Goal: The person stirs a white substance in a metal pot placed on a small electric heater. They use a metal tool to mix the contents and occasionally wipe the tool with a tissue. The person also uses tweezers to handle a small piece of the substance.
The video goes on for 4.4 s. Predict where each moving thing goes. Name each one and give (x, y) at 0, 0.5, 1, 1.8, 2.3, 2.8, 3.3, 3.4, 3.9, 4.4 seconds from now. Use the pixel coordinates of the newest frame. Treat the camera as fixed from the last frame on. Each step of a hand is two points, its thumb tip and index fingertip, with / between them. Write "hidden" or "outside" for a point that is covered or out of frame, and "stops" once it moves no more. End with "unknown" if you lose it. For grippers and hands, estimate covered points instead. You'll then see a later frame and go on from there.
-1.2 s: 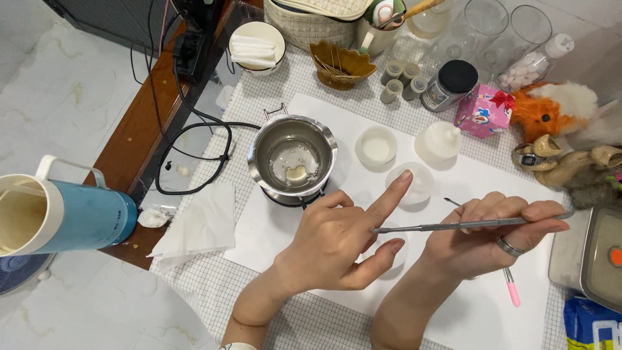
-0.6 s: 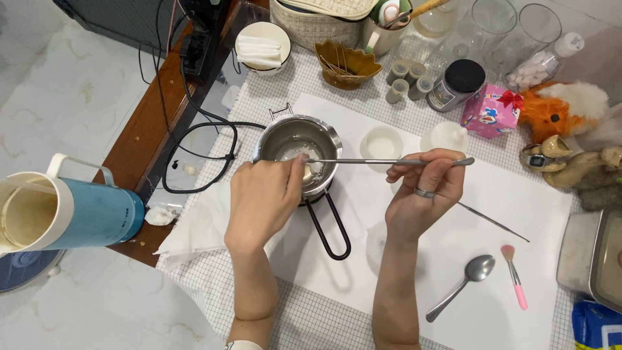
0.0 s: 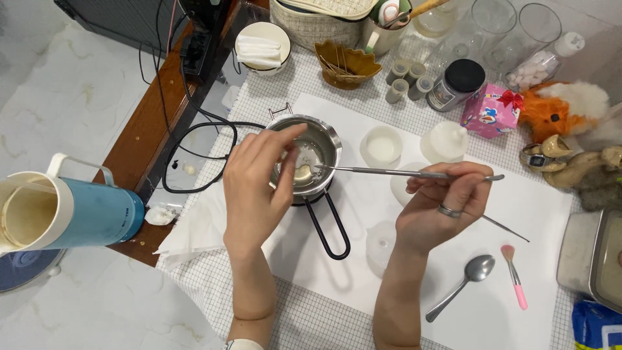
double-ended metal spatula tool: (410, 173) (440, 192) (489, 198) (500, 193) (540, 209) (524, 231) (513, 240) (513, 240) (514, 244) (514, 247)
left hand: (295, 150)/(305, 126) (362, 187)/(361, 188) (383, 209)/(380, 209) (403, 221)/(393, 230) (367, 200)/(366, 211) (378, 209)/(390, 210) (386, 217)/(393, 211) (388, 219)/(394, 213) (391, 230)/(384, 231) (377, 211)/(364, 212)
right hand: (483, 179)/(451, 175) (518, 193)/(485, 190) (486, 204)/(469, 192) (489, 200)/(457, 207) (556, 214)/(514, 212) (519, 234)/(489, 223) (501, 244)/(479, 230) (503, 244)/(479, 229) (508, 249)/(482, 235) (511, 255)/(485, 238)

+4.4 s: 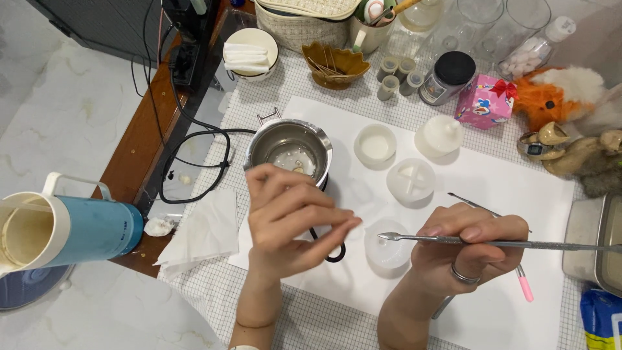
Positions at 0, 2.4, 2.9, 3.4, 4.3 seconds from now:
double-ended metal spatula tool: (500, 243) (367, 159) (387, 178) (432, 286) (431, 222)
left hand: (359, 214)/(346, 216) outside (334, 284)/(313, 265) (332, 293)/(294, 270) outside
right hand: (495, 251)/(472, 235) (341, 150)/(344, 154) (385, 180)/(372, 166) outside/(482, 310) (425, 216)/(413, 200)

